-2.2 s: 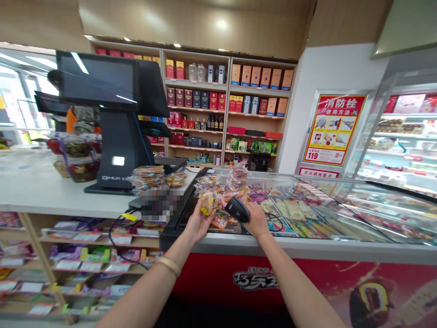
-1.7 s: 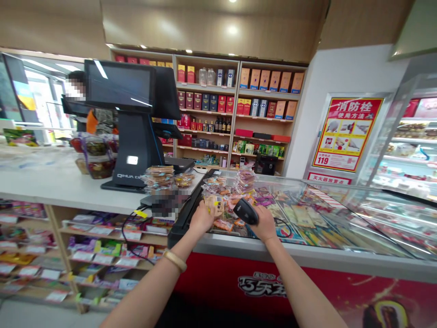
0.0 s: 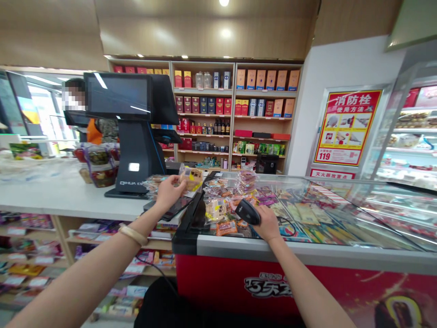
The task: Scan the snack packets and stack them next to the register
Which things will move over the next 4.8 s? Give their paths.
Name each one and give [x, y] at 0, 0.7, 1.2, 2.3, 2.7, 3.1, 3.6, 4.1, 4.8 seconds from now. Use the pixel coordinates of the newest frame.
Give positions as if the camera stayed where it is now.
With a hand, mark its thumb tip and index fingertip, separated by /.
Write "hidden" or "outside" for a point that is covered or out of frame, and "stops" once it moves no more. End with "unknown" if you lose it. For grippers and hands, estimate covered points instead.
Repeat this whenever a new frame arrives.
yellow-trimmed snack packet: [191, 178] [224, 200] [227, 206] [225, 218] stops
blue-trimmed snack packet: hidden hidden hidden [163, 181] [167, 182] [190, 175] [219, 187] [216, 188] [222, 192]
left hand: [186, 182]/[184, 181] [220, 204]/[218, 202] [223, 201]/[223, 203] [165, 183]/[158, 174] [164, 186]/[167, 180] [185, 177]/[182, 178] [217, 195]/[213, 190] [214, 194]/[215, 186] [221, 196]/[221, 188]

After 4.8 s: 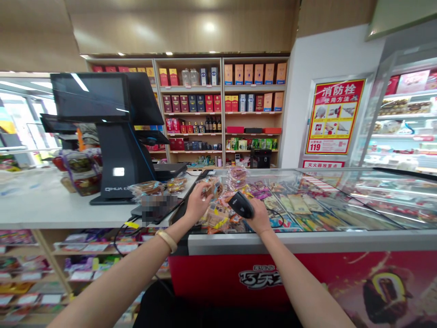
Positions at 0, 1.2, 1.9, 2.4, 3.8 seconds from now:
blue-trimmed snack packet: [147, 187] [151, 187] [152, 188] [126, 173] [215, 187]
left hand: [210, 194]/[210, 186] [155, 183]/[133, 182] [156, 192]/[145, 187] [124, 178]/[125, 183] [211, 197]/[211, 176]

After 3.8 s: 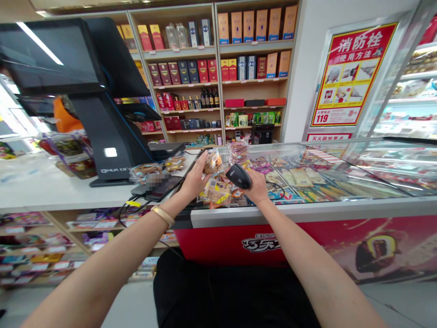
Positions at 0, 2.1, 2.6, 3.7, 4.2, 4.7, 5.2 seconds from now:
black handheld barcode scanner: [239, 177] [241, 176] [237, 178] [241, 176] [243, 172] [252, 164] [239, 171]
blue-trimmed snack packet: [145, 170] [148, 166] [201, 153] hidden hidden hidden hidden
purple-trimmed snack packet: hidden hidden [145, 173] [145, 173] [147, 171] [153, 166] [160, 159]
left hand: [210, 175]/[208, 152] [141, 163]/[141, 164] [195, 158]/[190, 158] [182, 166]/[180, 163] [155, 172]/[139, 175] unknown
right hand: [241, 184]/[241, 176] [244, 181]/[244, 174] [240, 185]/[241, 176] [244, 181]/[244, 174] [247, 178]/[246, 169] [257, 171]/[254, 164] [247, 176]/[241, 168]

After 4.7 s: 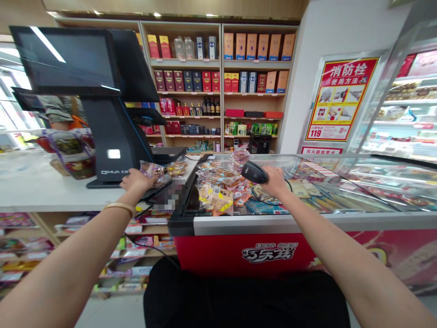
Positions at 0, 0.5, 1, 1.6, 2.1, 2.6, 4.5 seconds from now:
black handheld barcode scanner: [255, 173] [242, 179] [235, 175] [242, 168] [246, 174] [248, 176] [246, 162]
purple-trimmed snack packet: [159, 170] [167, 164] [201, 164] [216, 168] hidden hidden hidden
blue-trimmed snack packet: hidden hidden [148, 180] [148, 180] [151, 178] [153, 177] [215, 166]
right hand: [259, 180]/[257, 173] [250, 184]/[245, 177] [245, 180]/[240, 174] [247, 174]/[245, 168] [251, 182]/[250, 176] [254, 183]/[251, 176] [246, 171]/[247, 166]

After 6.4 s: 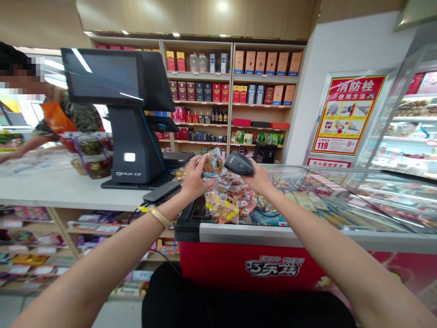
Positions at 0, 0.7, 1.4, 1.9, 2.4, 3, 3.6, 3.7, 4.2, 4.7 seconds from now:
black handheld barcode scanner: [240, 165] [251, 177] [251, 169] [250, 175] [250, 173] [248, 175] stops
blue-trimmed snack packet: [212, 164] [200, 190] [202, 187] stops
blue-trimmed snack packet: hidden [185, 171] [185, 171] [185, 171] [208, 157] [216, 160] [218, 168] stops
yellow-trimmed snack packet: hidden hidden hidden hidden [187, 166] [187, 166] [187, 166] [187, 166] [186, 170] [197, 164]
left hand: [213, 178]/[206, 155] [202, 192]/[198, 193] [187, 175]/[184, 171] [192, 174]/[178, 169] [208, 165]/[200, 151] [214, 170]/[211, 155] unknown
right hand: [240, 174]/[238, 162] [251, 186]/[251, 181] [251, 174]/[251, 171] [251, 178]/[251, 177] [251, 177]/[252, 174] [249, 177]/[249, 175] stops

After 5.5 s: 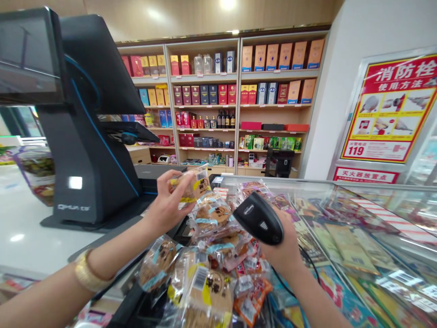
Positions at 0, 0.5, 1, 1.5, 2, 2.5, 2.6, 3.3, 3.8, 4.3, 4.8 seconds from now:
yellow-trimmed snack packet: [193, 185] [193, 186] [212, 201] [212, 201] [212, 201] [212, 201] [212, 201] hidden hidden hidden hidden
yellow-trimmed snack packet: hidden hidden [168, 206] [170, 198] [173, 188] [201, 187] [202, 186] [209, 194] stops
left hand: [191, 199]/[194, 176] [199, 195]/[188, 179] [182, 191]/[177, 185] unknown
right hand: [259, 227]/[257, 212] [262, 225]/[260, 215] [262, 226]/[260, 219] [261, 227]/[260, 223] [259, 226]/[258, 220] [257, 227]/[254, 218] [257, 226]/[256, 216] [260, 225]/[258, 214] [259, 226]/[258, 216] [258, 226]/[258, 221] [256, 229]/[255, 220]

